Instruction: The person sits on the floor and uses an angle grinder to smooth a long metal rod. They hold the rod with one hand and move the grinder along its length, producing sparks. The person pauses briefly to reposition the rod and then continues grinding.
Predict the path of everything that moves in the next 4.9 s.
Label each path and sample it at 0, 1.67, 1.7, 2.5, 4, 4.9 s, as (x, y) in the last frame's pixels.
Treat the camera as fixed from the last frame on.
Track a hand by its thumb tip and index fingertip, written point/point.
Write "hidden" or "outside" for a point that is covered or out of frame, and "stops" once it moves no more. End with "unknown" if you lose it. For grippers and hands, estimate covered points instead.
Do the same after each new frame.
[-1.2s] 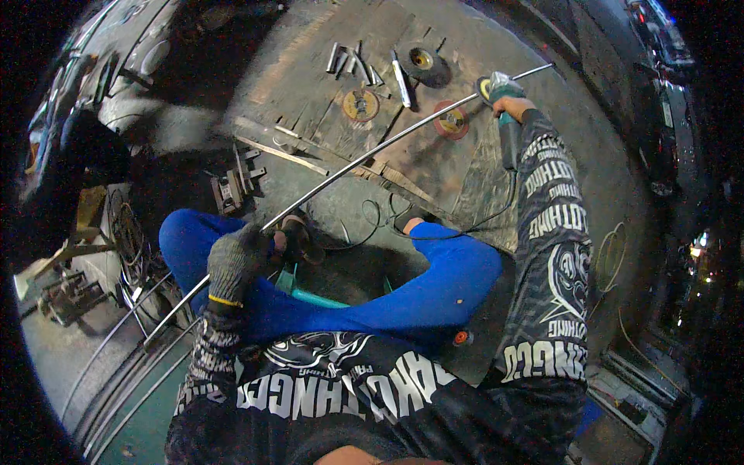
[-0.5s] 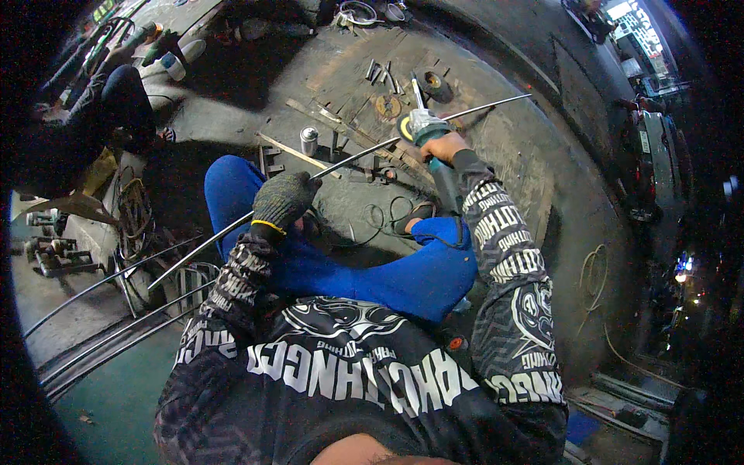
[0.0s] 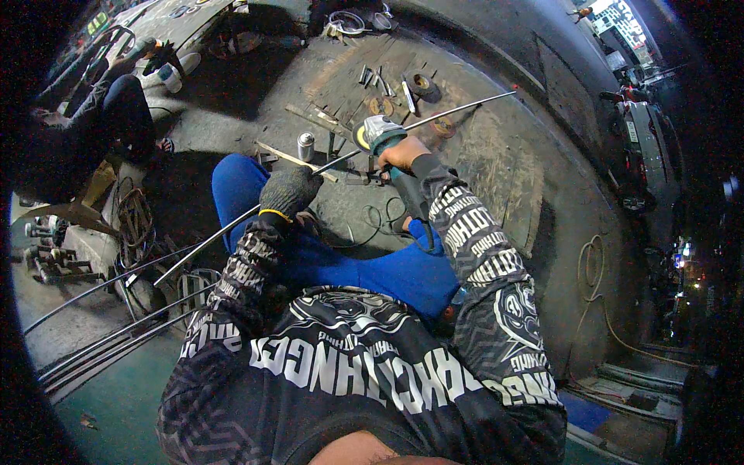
teal angle grinder: (393, 158) (472, 146) (474, 146) (493, 130) (428, 155) (389, 160)
long metal rod: (351, 155) (375, 159) (375, 159) (380, 161) (357, 167) (344, 153)
left hand: (319, 181)/(306, 183) (309, 211)/(298, 214) (309, 212)/(297, 216) (289, 224)/(286, 220) (318, 201)/(305, 204) (312, 177)/(297, 183)
right hand: (379, 162)/(396, 155) (458, 146)/(463, 147) (459, 146)/(464, 147) (485, 125)/(483, 130) (416, 164)/(426, 158) (369, 166)/(388, 156)

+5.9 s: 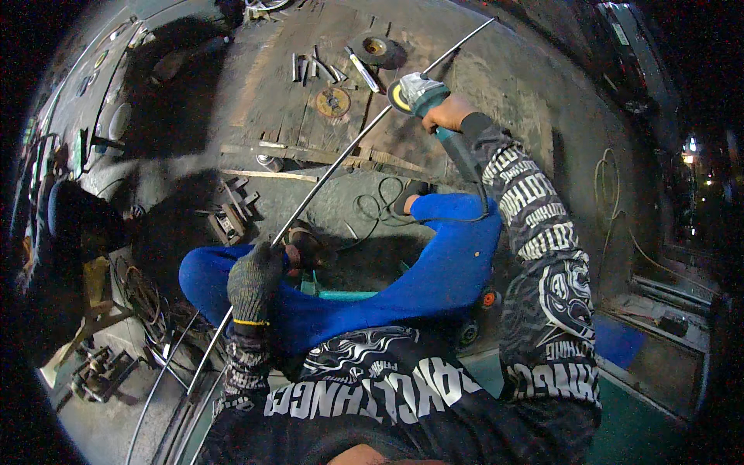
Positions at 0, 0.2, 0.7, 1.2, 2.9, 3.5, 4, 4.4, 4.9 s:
teal angle grinder: (439, 120) (445, 109) (478, 78) (479, 73) (375, 160) (431, 120) (465, 91) (487, 71) (478, 72)
long metal rod: (349, 150) (348, 151) (357, 149) (352, 153) (321, 176) (341, 159) (349, 158) (354, 161) (346, 164)
left hand: (278, 250)/(270, 255) (274, 261)/(266, 271) (266, 274)/(261, 272) (268, 273)/(260, 274) (286, 234)/(275, 240) (283, 248)/(272, 253) (277, 266)/(267, 274) (268, 272)/(259, 278) (269, 271)/(259, 281)
right hand: (425, 132)/(437, 120) (434, 116)/(441, 111) (469, 79)/(467, 82) (467, 76)/(464, 79) (364, 180)/(386, 159) (417, 129)/(429, 119) (453, 99)/(453, 97) (477, 70)/(475, 74) (470, 72)/(468, 75)

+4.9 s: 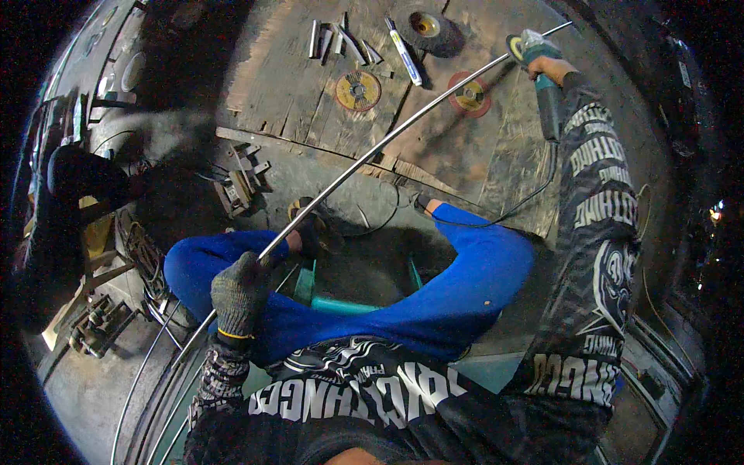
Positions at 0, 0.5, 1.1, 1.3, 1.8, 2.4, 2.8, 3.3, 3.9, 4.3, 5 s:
teal angle grinder: (542, 77) (499, 99) (446, 137) (427, 142) (392, 161) (370, 173) (397, 166) (478, 125) (528, 93) (553, 59) (534, 107)
long metal rod: (367, 156) (358, 161) (338, 177) (339, 173) (336, 173) (327, 176) (331, 176) (355, 159) (374, 145) (381, 132) (348, 206)
left hand: (265, 264)/(254, 273) (280, 250)/(269, 250) (287, 239)/(275, 239) (291, 233)/(279, 228) (291, 231)/(279, 226) (290, 229)/(277, 224) (285, 230)/(272, 228) (286, 237)/(273, 237) (270, 256)/(256, 265) (266, 248)/(259, 256) (290, 260)/(288, 257)
right hand: (532, 75)/(529, 76) (482, 107)/(486, 101) (425, 146)/(445, 131) (410, 161)/(432, 139) (381, 181)/(408, 157) (358, 196)/(389, 173) (380, 187)/(411, 162) (457, 132)/(473, 122) (515, 97)/(514, 96) (544, 59)/(538, 62) (524, 112)/(523, 107)

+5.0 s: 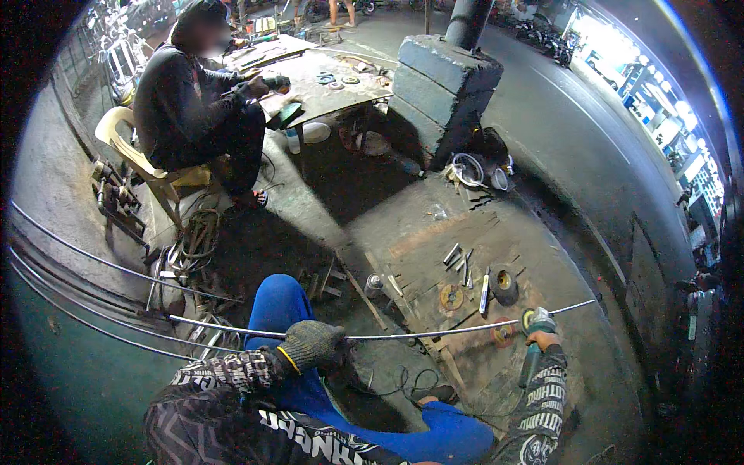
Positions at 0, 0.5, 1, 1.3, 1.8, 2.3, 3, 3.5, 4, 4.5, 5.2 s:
teal angle grinder: (535, 344) (493, 341) (451, 345) (438, 346) (467, 345) (490, 345) (538, 337) (558, 325) (545, 319) (506, 333) (436, 327)
long metal rod: (407, 336) (404, 325) (395, 321) (394, 324) (411, 319) (426, 319) (443, 321) (439, 326) (442, 315) (424, 321) (395, 314)
left hand: (346, 340)/(339, 339) (350, 335)/(349, 327) (362, 330)/(353, 324) (362, 332)/(352, 325) (356, 328)/(345, 325) (349, 330)/(339, 326) (342, 336)/(329, 332) (322, 331)/(323, 325) (336, 330)/(327, 325) (348, 329)/(337, 325) (360, 322)/(351, 318)
right hand: (526, 346)/(527, 343) (479, 343)/(485, 338) (434, 346)/(457, 346) (417, 349)/(439, 340) (450, 350)/(472, 347) (479, 347)/(493, 349) (527, 336)/(530, 335) (549, 324)/(549, 324) (534, 320)/(536, 317) (492, 336)/(500, 332) (421, 329)/(441, 326)

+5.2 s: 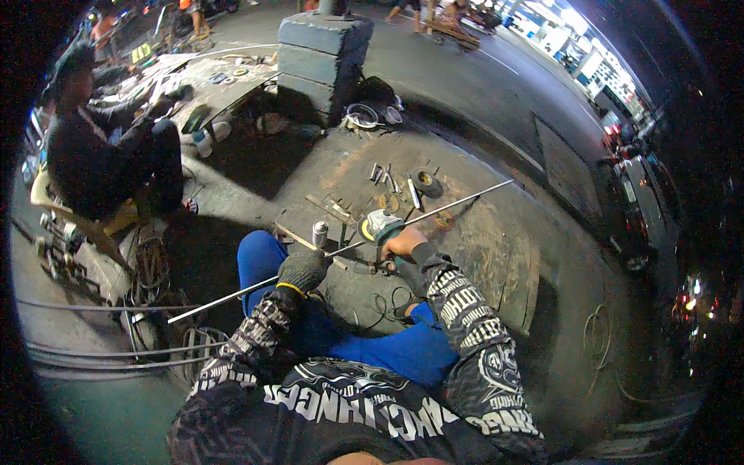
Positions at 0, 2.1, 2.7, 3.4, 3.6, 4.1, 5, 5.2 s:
teal angle grinder: (394, 246) (493, 213) (446, 230) (400, 247) (399, 252) (415, 248) (465, 236) (474, 228)
long metal rod: (356, 244) (400, 234) (394, 227) (365, 238) (363, 242) (372, 235) (389, 236) (392, 237)
left hand: (330, 262)/(321, 264) (308, 270)/(300, 273) (321, 259)/(308, 265) (334, 256)/(321, 258) (334, 259)/(323, 262) (327, 258)/(315, 260) (320, 269)/(305, 273) (316, 271)/(302, 275)
right hand: (382, 251)/(398, 245) (485, 216)/(486, 216) (435, 235)/(446, 232) (384, 253)/(404, 244) (383, 261)/(405, 248) (400, 256)/(419, 252) (457, 239)/(459, 237) (466, 233)/(466, 232)

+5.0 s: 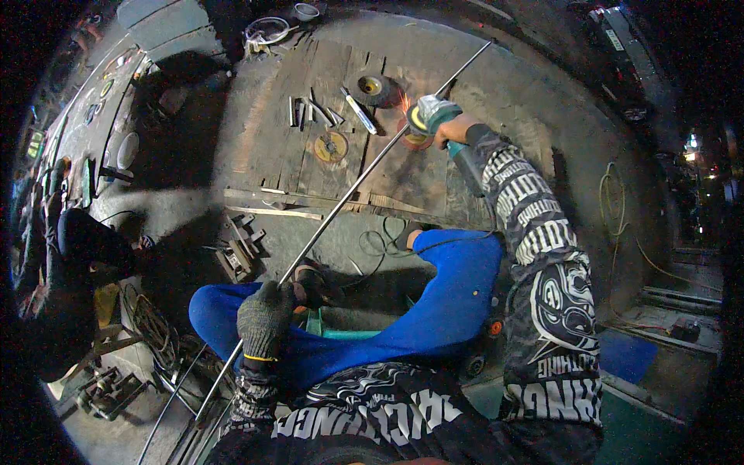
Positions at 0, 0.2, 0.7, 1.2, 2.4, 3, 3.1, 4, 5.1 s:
teal angle grinder: (449, 136) (457, 122) (483, 96) (464, 116) (403, 197) (428, 195) (423, 198) (382, 220) (412, 233)
long metal rod: (350, 193) (356, 185) (355, 191) (337, 219) (351, 208) (337, 224) (334, 222) (324, 227) (334, 219)
left hand: (288, 285)/(276, 294) (285, 288)/(274, 299) (273, 300)/(267, 309) (284, 298)/(276, 304) (305, 269)/(301, 272) (304, 293)/(293, 288) (299, 288)/(292, 285) (299, 286)/(287, 275) (208, 316)/(197, 294)
right hand: (440, 145)/(441, 138) (449, 132)/(448, 128) (466, 94)/(465, 96) (455, 117)/(454, 116) (404, 196)/(413, 175) (414, 212)/(418, 188) (411, 213)/(409, 190) (375, 232)/(374, 214) (407, 239)/(403, 226)

